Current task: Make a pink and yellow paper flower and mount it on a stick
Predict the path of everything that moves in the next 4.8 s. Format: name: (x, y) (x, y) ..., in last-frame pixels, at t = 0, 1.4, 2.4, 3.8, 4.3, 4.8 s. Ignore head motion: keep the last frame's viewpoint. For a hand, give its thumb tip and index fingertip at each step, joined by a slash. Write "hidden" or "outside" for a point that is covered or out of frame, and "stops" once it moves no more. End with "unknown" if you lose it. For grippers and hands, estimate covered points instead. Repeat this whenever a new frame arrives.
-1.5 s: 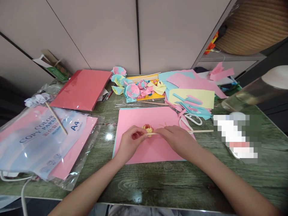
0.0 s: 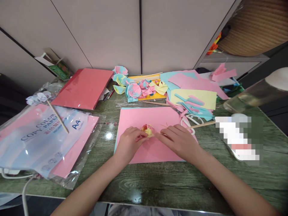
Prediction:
pink and yellow paper flower: (148, 130) (145, 127) (148, 128) (151, 136) (150, 139) (149, 136)
thin wooden stick: (181, 129) (181, 130) (181, 129) (161, 102) (161, 102) (167, 96)
left hand: (148, 139)/(147, 136) (145, 136)/(143, 136) (144, 136)/(145, 135) (148, 141)/(147, 140) stops
right hand: (165, 136)/(157, 136) (162, 137)/(157, 136) (162, 136)/(156, 135) (140, 104)/(140, 104) (137, 102)/(136, 102) (160, 104)/(157, 105)

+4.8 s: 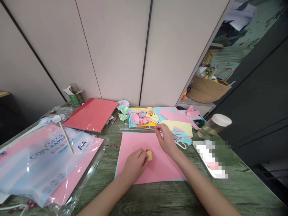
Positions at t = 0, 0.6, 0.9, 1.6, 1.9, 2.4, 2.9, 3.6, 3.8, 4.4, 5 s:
pink and yellow paper flower: (148, 155) (143, 149) (147, 154) (149, 156) (149, 156) (146, 153) (147, 154) (145, 154) stops
left hand: (145, 159)/(146, 159) (140, 150)/(141, 150) (146, 156)/(148, 154) (148, 158)/(149, 155) (148, 159)/(149, 155) (146, 156)/(145, 156) (146, 156)/(144, 156) (146, 158)/(143, 158) stops
right hand: (157, 130)/(155, 130) (176, 146)/(174, 147) (168, 152)/(165, 153) (165, 151)/(162, 152) (165, 151)/(161, 152) (165, 152)/(161, 152) (165, 152)/(161, 152) (165, 154)/(160, 154) stops

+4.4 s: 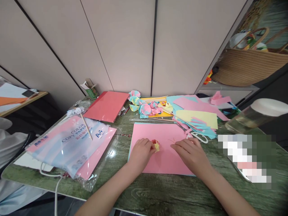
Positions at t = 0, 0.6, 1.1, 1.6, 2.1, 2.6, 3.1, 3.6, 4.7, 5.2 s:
pink and yellow paper flower: (155, 145) (156, 145) (156, 144) (156, 144) (155, 144) (154, 144) (153, 144) (155, 144) (154, 141) (152, 140)
left hand: (155, 150)/(154, 150) (156, 151)/(154, 149) (154, 147)/(154, 147) (154, 147)/(153, 147) (155, 147)/(153, 148) (153, 148)/(152, 149) (152, 149)/(152, 150) (152, 149)/(153, 148) (153, 147)/(153, 145) (148, 144)/(151, 142)
right hand: (178, 148)/(172, 147) (179, 147)/(173, 147) (178, 146)/(173, 145) (178, 146)/(172, 144) (178, 146)/(173, 145) (177, 147)/(172, 147) (176, 147)/(171, 148) (176, 148)/(172, 147) (176, 146)/(171, 145) (191, 140)/(188, 139)

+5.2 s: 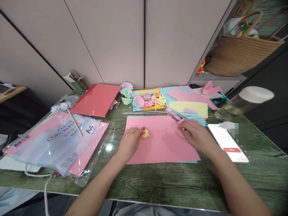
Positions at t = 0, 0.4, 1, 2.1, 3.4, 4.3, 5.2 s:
pink and yellow paper flower: (145, 132) (145, 132) (146, 131) (142, 127) (153, 140) (153, 138) (152, 135)
left hand: (141, 136)/(144, 135) (144, 137)/(144, 134) (144, 135)/(145, 134) (143, 132)/(143, 131) (151, 141)/(151, 141) stops
right hand: (183, 129)/(179, 129) (178, 128)/(176, 128) (174, 131)/(171, 130) (172, 132)/(170, 132) (169, 137)/(167, 138) stops

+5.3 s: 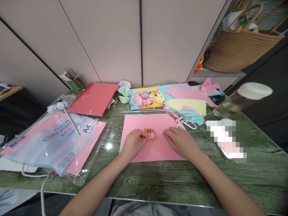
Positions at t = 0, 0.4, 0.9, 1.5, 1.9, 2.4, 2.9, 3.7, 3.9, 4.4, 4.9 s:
pink and yellow paper flower: (150, 134) (152, 136) (152, 136) (153, 135) (154, 136) (154, 136) (154, 136) (154, 141) (155, 140) (155, 142) (155, 143)
left hand: (147, 138)/(147, 137) (150, 139)/(150, 138) (151, 140)/(151, 137) (151, 140)/(152, 137) (152, 139)/(153, 137) (152, 139)/(151, 135) (151, 139)/(149, 134) (152, 141)/(151, 135) (153, 142)/(152, 135) (155, 140)/(153, 132) (153, 140)/(155, 137)
right hand: (167, 134)/(165, 136) (162, 138)/(159, 138) (159, 137)/(158, 138) (159, 138)/(157, 138) (159, 137)/(159, 138) (157, 138)/(158, 139) (158, 137)/(156, 133) (159, 139)/(158, 141) stops

